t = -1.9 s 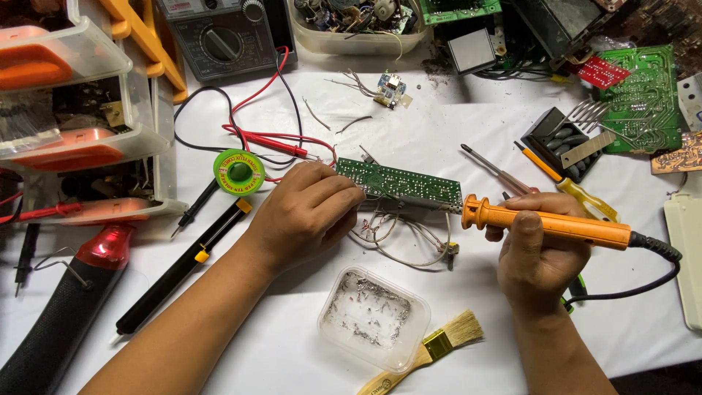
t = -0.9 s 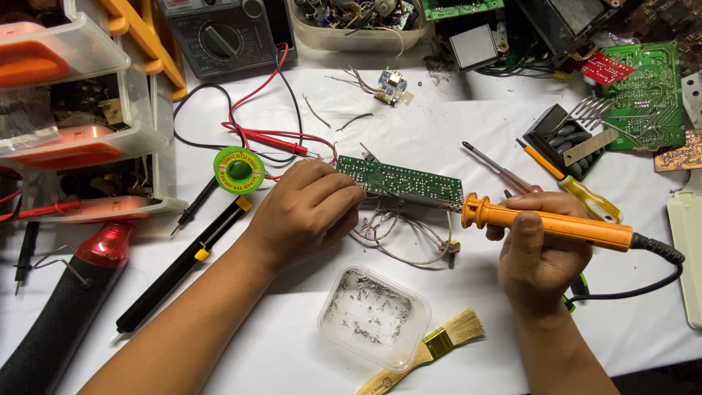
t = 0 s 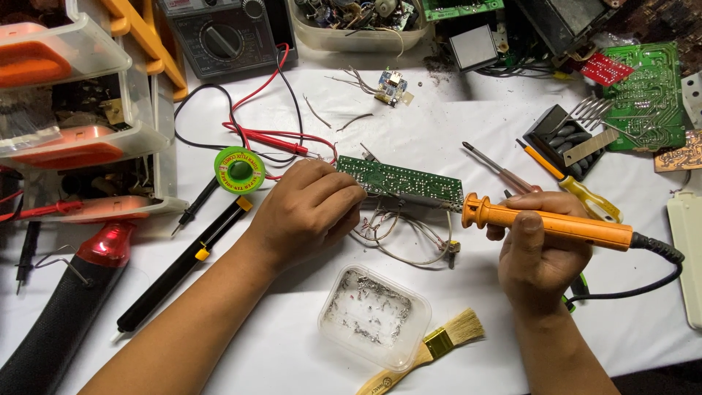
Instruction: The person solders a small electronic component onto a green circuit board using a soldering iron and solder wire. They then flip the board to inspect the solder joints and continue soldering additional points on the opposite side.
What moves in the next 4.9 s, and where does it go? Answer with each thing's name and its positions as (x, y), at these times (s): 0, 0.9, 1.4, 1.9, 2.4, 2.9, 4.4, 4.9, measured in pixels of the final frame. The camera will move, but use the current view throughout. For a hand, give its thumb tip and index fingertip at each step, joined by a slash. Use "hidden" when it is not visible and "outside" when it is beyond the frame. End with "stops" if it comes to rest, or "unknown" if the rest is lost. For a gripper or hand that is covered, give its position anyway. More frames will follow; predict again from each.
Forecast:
orange soldering iron: (516, 221) (518, 219) (521, 225) (506, 230) (503, 231) (504, 232) (503, 231) (516, 232)
left hand: (354, 194)/(358, 195) (349, 187)/(352, 184) (347, 191)/(354, 191) (347, 192)/(354, 193) (350, 192)/(356, 193) (351, 191)/(358, 191) (345, 177)/(344, 177) (337, 179)/(337, 180)
right hand: (531, 214)/(520, 206) (537, 215)/(524, 205) (538, 222)/(527, 211) (518, 227)/(508, 218) (514, 230)/(509, 217) (515, 230)/(508, 217) (513, 230)/(509, 218) (526, 230)/(520, 215)

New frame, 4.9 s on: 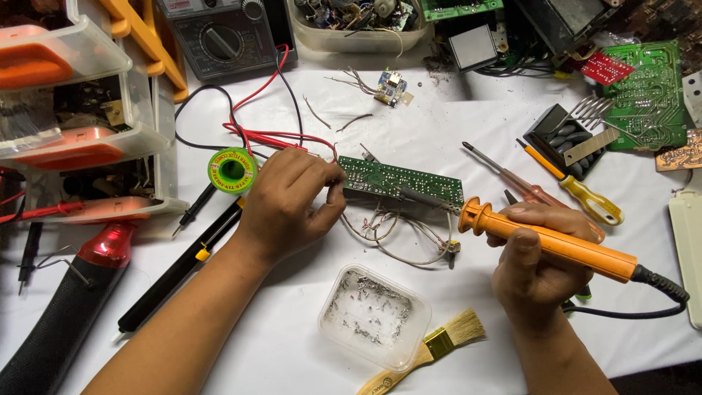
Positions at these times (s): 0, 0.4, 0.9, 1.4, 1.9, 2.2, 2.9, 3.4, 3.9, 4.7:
orange soldering iron: (516, 232) (506, 232) (504, 232) (502, 231) (502, 230) (505, 231) (503, 238) (490, 247) (480, 256) (477, 258)
left hand: (336, 180)/(336, 181) (345, 187)/(347, 188) (351, 190)/(355, 189) (353, 190)/(357, 189) (343, 181)/(343, 182) (337, 178)/(337, 181) (339, 188)/(341, 187) (342, 192)/(346, 189) (343, 191)/(351, 188) (346, 189)/(353, 187)
right hand: (525, 229)/(519, 215) (519, 231)/(511, 218) (516, 229)/(509, 218) (513, 231)/(507, 217) (512, 230)/(508, 217) (517, 230)/(511, 216) (512, 239)/(507, 221) (493, 251)/(500, 232) (477, 264)/(487, 239) (471, 266)/(485, 241)

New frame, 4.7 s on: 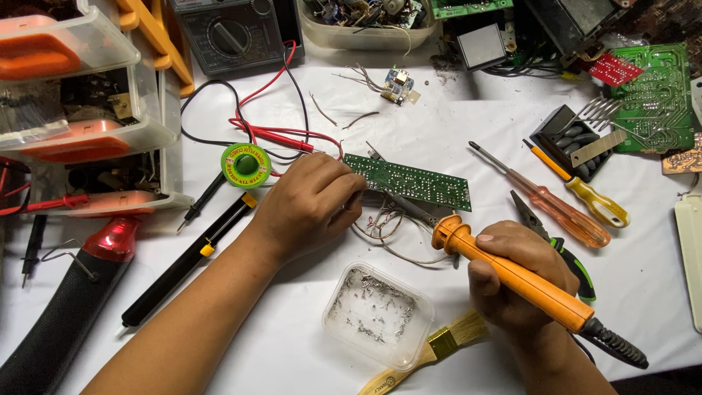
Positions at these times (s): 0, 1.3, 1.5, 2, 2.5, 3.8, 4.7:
orange soldering iron: (485, 259) (580, 199) (642, 159) (596, 165) (575, 173) (572, 172) (580, 165)
left hand: (353, 187)/(360, 185) (343, 177)/(348, 176) (332, 175)/(346, 172) (330, 175)/(351, 156) (340, 172)/(354, 147) (342, 170)/(355, 142) (338, 162)/(347, 140)
right hand: (478, 267)/(492, 241) (617, 191)/(587, 188) (700, 142)/(647, 148) (650, 148)/(605, 155) (626, 159)/(581, 160) (598, 157)/(565, 156) (602, 147)/(566, 153)

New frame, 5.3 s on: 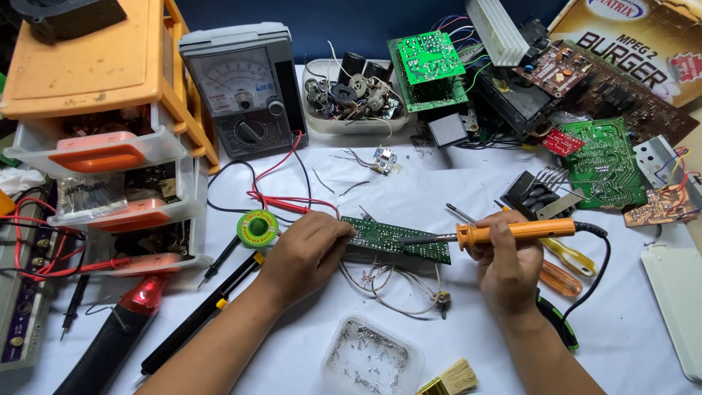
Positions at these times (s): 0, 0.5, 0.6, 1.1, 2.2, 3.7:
orange soldering iron: (491, 234) (477, 232) (476, 232) (474, 233) (472, 231) (531, 239)
left hand: (345, 238)/(354, 231) (346, 242)/(353, 232) (346, 243)/(353, 232) (347, 244)/(352, 234) (349, 245)/(351, 236) (339, 245)/(341, 241)
right hand: (499, 221)/(480, 229) (484, 221)/(467, 228) (483, 221)/(465, 228) (480, 221)/(463, 230) (477, 218)/(460, 228) (545, 227)/(524, 231)

